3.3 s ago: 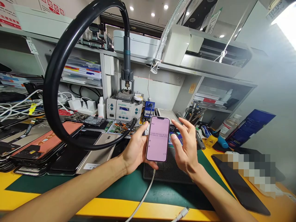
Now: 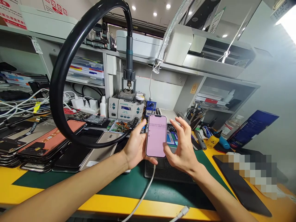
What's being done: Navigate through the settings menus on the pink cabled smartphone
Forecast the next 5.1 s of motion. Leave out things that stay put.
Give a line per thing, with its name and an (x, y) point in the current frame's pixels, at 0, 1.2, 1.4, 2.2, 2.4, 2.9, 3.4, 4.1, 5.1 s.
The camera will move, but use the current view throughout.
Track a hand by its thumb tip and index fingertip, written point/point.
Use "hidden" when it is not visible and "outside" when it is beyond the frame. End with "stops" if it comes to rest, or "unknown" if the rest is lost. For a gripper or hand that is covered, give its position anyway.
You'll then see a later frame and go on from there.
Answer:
pink smartphone with white cable: (156, 136) (156, 136) (157, 135) (158, 134) (159, 135) (164, 140) (165, 142) (164, 142) (159, 136)
left hand: (147, 121)/(166, 134) (146, 121)/(166, 133) (147, 121)/(167, 134) (155, 125)/(166, 130) (164, 139)/(166, 137) (159, 159)/(168, 147) (158, 148)/(168, 147) (159, 147)/(169, 146) (153, 126)/(167, 132)
right hand: (164, 142)/(169, 121) (166, 137)/(166, 132) (163, 135)/(160, 137) (161, 154)/(156, 134) (162, 150)/(158, 135) (165, 133)/(163, 133) (174, 127)/(170, 135) (171, 134)/(167, 132) (160, 147)/(157, 133)

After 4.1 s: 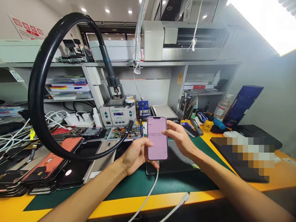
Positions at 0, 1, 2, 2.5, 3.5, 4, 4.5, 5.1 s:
pink smartphone with white cable: (157, 138) (152, 134) (154, 135) (153, 135) (155, 137) (154, 136) (151, 134) (152, 134)
left hand: (153, 144)/(163, 141) (144, 126)/(160, 128) (153, 134)/(161, 133) (156, 139)/(160, 134) (149, 134)/(162, 132) (143, 125)/(163, 134) (139, 123)/(160, 130) (139, 123)/(160, 130)
right hand: (162, 130)/(159, 128) (155, 144)/(151, 131) (149, 145)/(152, 132) (156, 142)/(152, 132) (148, 144)/(152, 131) (148, 148)/(152, 133) (153, 135)/(156, 120) (161, 135)/(152, 129)

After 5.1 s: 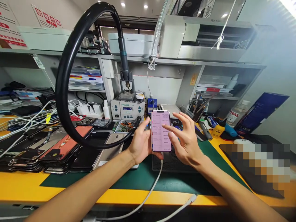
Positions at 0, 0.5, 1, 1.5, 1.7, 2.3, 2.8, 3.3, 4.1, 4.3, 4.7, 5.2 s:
left hand: (150, 119)/(170, 129) (154, 121)/(171, 127) (153, 120)/(172, 129) (155, 121)/(173, 131) (154, 121)/(174, 131) (154, 121)/(173, 130) (156, 121)/(171, 127) (160, 127)/(166, 129) (165, 149)/(172, 136) (156, 136)/(168, 129) (159, 125)/(167, 125) (156, 122)/(174, 130)
right hand: (171, 133)/(163, 126) (163, 144)/(153, 136) (179, 128)/(172, 119) (177, 127)/(172, 115) (179, 126)/(173, 114) (175, 129)/(168, 119) (166, 142)/(158, 140) (162, 151)/(154, 151) (175, 134)/(166, 128) (168, 146)/(161, 145) (173, 150)/(163, 143) (169, 126)/(167, 130)

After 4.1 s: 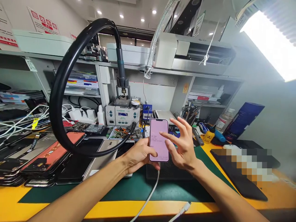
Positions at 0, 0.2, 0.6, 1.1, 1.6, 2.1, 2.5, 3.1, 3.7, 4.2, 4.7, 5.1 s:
pink smartphone with white cable: (159, 140) (156, 137) (154, 136) (159, 140) (159, 141) (159, 141) (158, 140) (151, 133) (150, 134) (148, 133) stops
left hand: (159, 156)/(166, 142) (151, 143)/(162, 135) (154, 132)/(161, 132) (151, 129)/(168, 136) (151, 129)/(169, 139) (149, 128)/(168, 138) (150, 130)/(165, 136) (145, 126)/(156, 127) (144, 126)/(157, 125) (142, 126)/(154, 125) stops
right hand: (168, 140)/(160, 135) (162, 153)/(155, 152) (166, 156)/(157, 150) (163, 132)/(161, 137) (165, 132)/(163, 137) (159, 130)/(160, 133) (158, 130)/(156, 131) (155, 133)/(153, 132) (151, 148)/(155, 126) (153, 140)/(151, 137) (158, 144)/(153, 142) (152, 146)/(154, 130)

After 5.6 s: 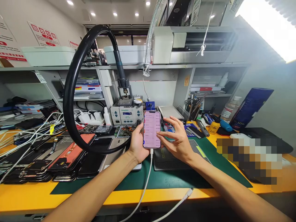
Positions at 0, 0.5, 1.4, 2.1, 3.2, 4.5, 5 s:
left hand: (145, 123)/(157, 122) (145, 123)/(157, 121) (145, 124)/(157, 122) (146, 124)/(160, 123) (146, 124)/(159, 124) (157, 130)/(161, 130) (151, 125)/(162, 127)
right hand: (160, 135)/(157, 134) (159, 142)/(154, 137) (161, 155)/(151, 146) (167, 134)/(163, 122) (160, 160)/(151, 151) (159, 167)/(153, 165) (171, 132)/(167, 122)

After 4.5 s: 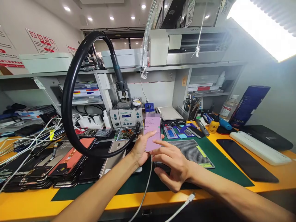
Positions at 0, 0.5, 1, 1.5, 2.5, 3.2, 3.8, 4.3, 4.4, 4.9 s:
left hand: (157, 131)/(160, 131) (150, 127)/(161, 128) (149, 125)/(163, 126) (142, 123)/(157, 124) (143, 124)/(157, 123) (143, 124)/(158, 125) (141, 124)/(159, 125) (143, 124)/(160, 124) (144, 124)/(160, 124) (148, 124)/(164, 126)
right hand: (159, 170)/(153, 168) (171, 133)/(166, 123) (167, 132)/(165, 118) (154, 147)/(153, 133) (157, 133)/(156, 139) (157, 151)/(153, 136) (158, 147)/(154, 138) (161, 144)/(158, 141) (161, 144)/(161, 142) (162, 136)/(159, 124)

